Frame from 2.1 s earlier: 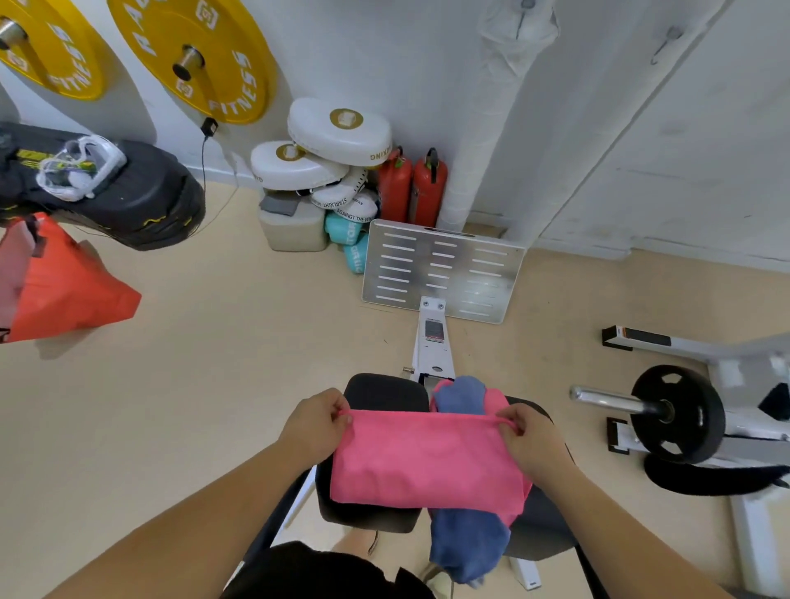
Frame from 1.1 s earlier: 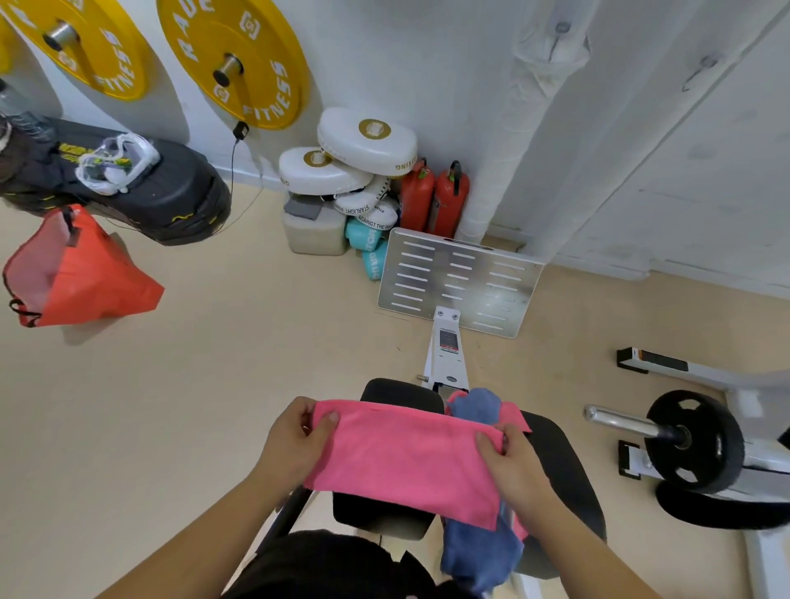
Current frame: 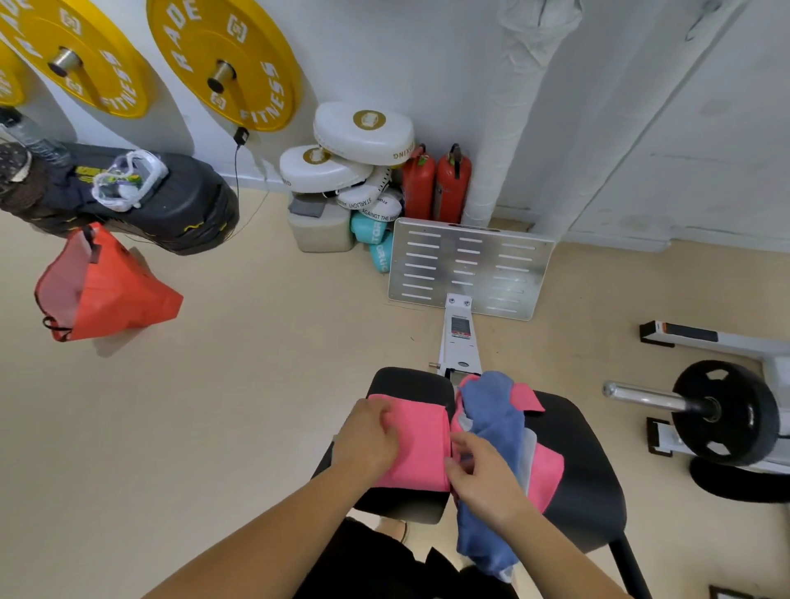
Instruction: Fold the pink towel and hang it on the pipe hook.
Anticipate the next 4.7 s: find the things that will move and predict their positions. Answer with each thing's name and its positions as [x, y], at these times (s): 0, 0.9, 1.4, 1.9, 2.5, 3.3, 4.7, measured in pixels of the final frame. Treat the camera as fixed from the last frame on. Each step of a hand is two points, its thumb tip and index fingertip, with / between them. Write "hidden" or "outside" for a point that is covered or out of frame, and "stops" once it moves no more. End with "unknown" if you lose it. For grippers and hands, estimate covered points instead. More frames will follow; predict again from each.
pink towel: [413, 445] [418, 442] [420, 444] [461, 476] outside [71, 272] outside
left hand: [387, 424]/[391, 408] [405, 425]/[417, 426] [427, 444]/[403, 417] [457, 500]/[464, 443] outside [42, 270]/[39, 239] outside
right hand: [447, 461]/[436, 439] [435, 448]/[432, 452] [447, 463]/[441, 471] [462, 496]/[463, 427] outside/[500, 591] [146, 275]/[154, 246] outside

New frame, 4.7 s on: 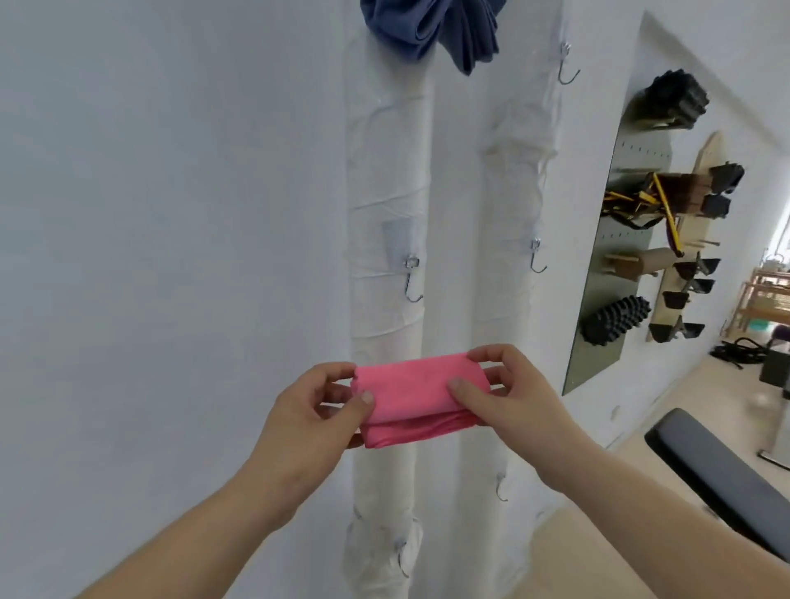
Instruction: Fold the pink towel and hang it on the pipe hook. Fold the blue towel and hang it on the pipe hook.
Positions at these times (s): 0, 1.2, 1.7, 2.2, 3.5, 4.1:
pink towel: [417, 398] [426, 307] [425, 300] [409, 303] hidden hidden
left hand: [365, 396]/[365, 372] [397, 317]/[413, 292] [399, 306]/[407, 284] [345, 407]/[354, 384] unknown
right hand: [453, 379]/[467, 355] [437, 276]/[419, 285] [443, 267]/[439, 257] [409, 358]/[400, 355] unknown

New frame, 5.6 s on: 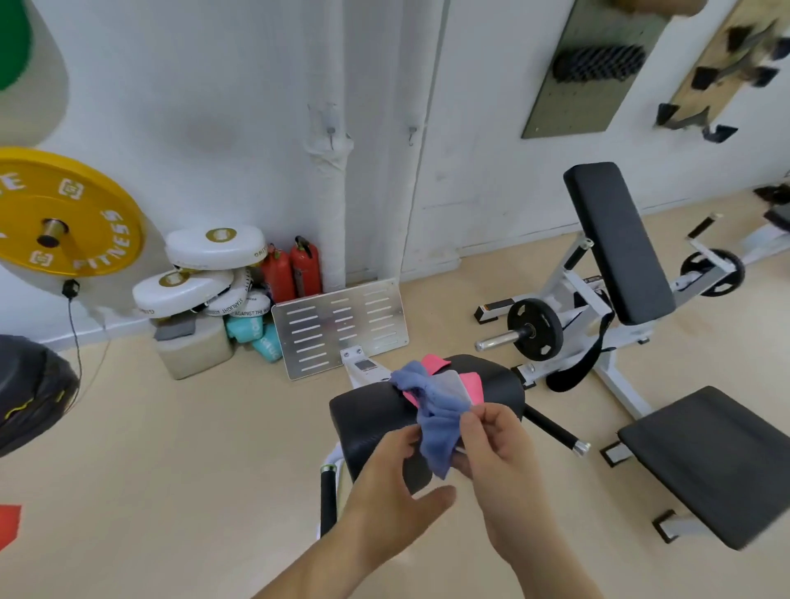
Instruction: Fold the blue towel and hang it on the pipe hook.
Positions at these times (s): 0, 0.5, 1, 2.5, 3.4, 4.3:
blue towel: [434, 414] [403, 447] [418, 477] [433, 191] [536, 456] [424, 376]
left hand: [457, 488]/[438, 435] [366, 431]/[375, 416] [397, 413]/[418, 423] [327, 162]/[340, 165] [438, 517]/[453, 528] [343, 366]/[349, 374]
right hand: [463, 415]/[455, 423] [460, 430]/[444, 436] [408, 491]/[409, 433] [505, 140]/[506, 144] [575, 446]/[587, 455] [441, 335]/[446, 340]

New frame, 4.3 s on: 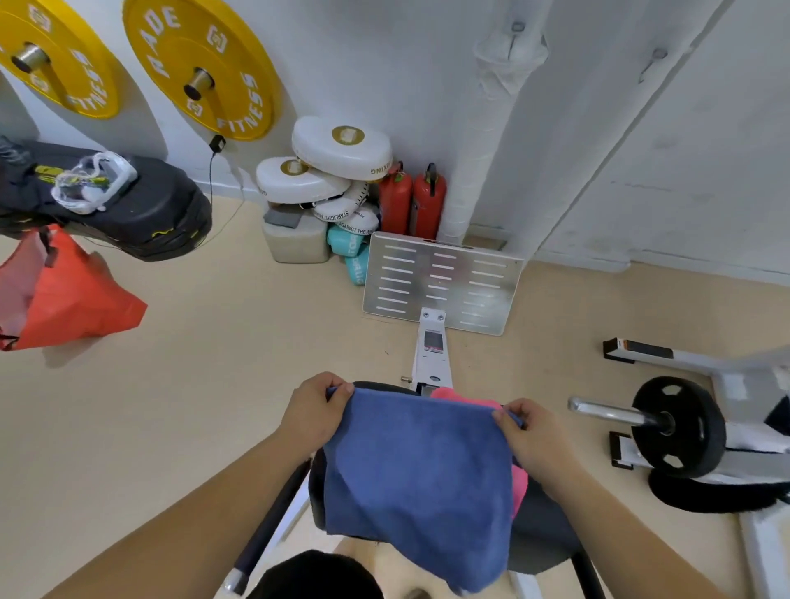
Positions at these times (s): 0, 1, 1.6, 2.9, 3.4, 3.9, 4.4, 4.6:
blue towel: [420, 479] [414, 448] [417, 445] [461, 527] [436, 565] [426, 503] [431, 497] [432, 499]
left hand: [346, 385]/[348, 398] [355, 390]/[362, 387] [357, 379]/[365, 379] [323, 562]/[321, 578] outside [334, 453]/[339, 456] [339, 470]/[338, 467] [342, 466]/[340, 460]
right hand: [497, 413]/[500, 424] [466, 397]/[474, 404] [475, 397]/[473, 396] [592, 591]/[585, 594] outside [506, 468]/[504, 469] [496, 464]/[502, 464] [505, 469]/[516, 472]

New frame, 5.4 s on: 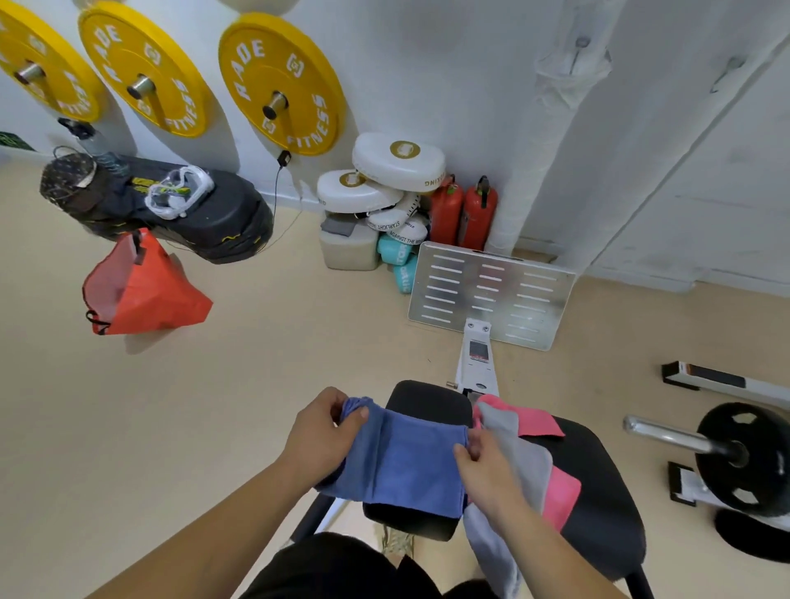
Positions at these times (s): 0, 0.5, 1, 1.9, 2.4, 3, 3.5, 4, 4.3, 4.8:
blue towel: [401, 461] [421, 465] [419, 463] [448, 459] [449, 470] [460, 492] outside [359, 593] [151, 430] [81, 259]
left hand: [360, 407]/[350, 416] [460, 439]/[451, 445] [391, 454]/[371, 439] [451, 455]/[452, 426] [458, 465]/[436, 445] [445, 501]/[468, 462] outside/[495, 594] outside/[287, 537] [87, 443]/[91, 402] [35, 254]/[37, 220]
right hand: [462, 448]/[465, 450] [496, 499]/[478, 477] [438, 482]/[444, 439] [479, 488]/[467, 447] [480, 499]/[479, 438] [475, 524]/[492, 472] outside/[595, 593] [452, 594]/[461, 530] [225, 424]/[222, 378] [140, 265]/[135, 236]

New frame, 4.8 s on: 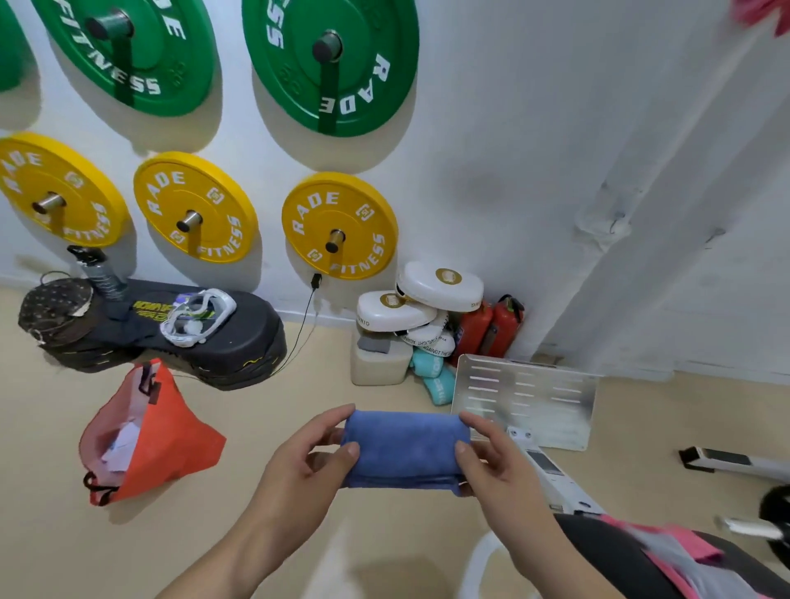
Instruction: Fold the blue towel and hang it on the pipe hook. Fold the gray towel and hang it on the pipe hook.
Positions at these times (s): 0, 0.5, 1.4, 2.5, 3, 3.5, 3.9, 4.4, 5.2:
blue towel: [405, 450] [536, 280] [759, 106] outside outside outside outside outside hidden
left hand: [352, 450]/[358, 413] [502, 261]/[510, 242] [730, 93]/[737, 74] outside outside outside outside [727, 181]/[745, 177] [573, 362]/[585, 362]
right hand: [460, 448]/[457, 419] [578, 288]/[582, 276] outside outside outside outside outside [773, 175]/[766, 178] [642, 394]/[626, 397]

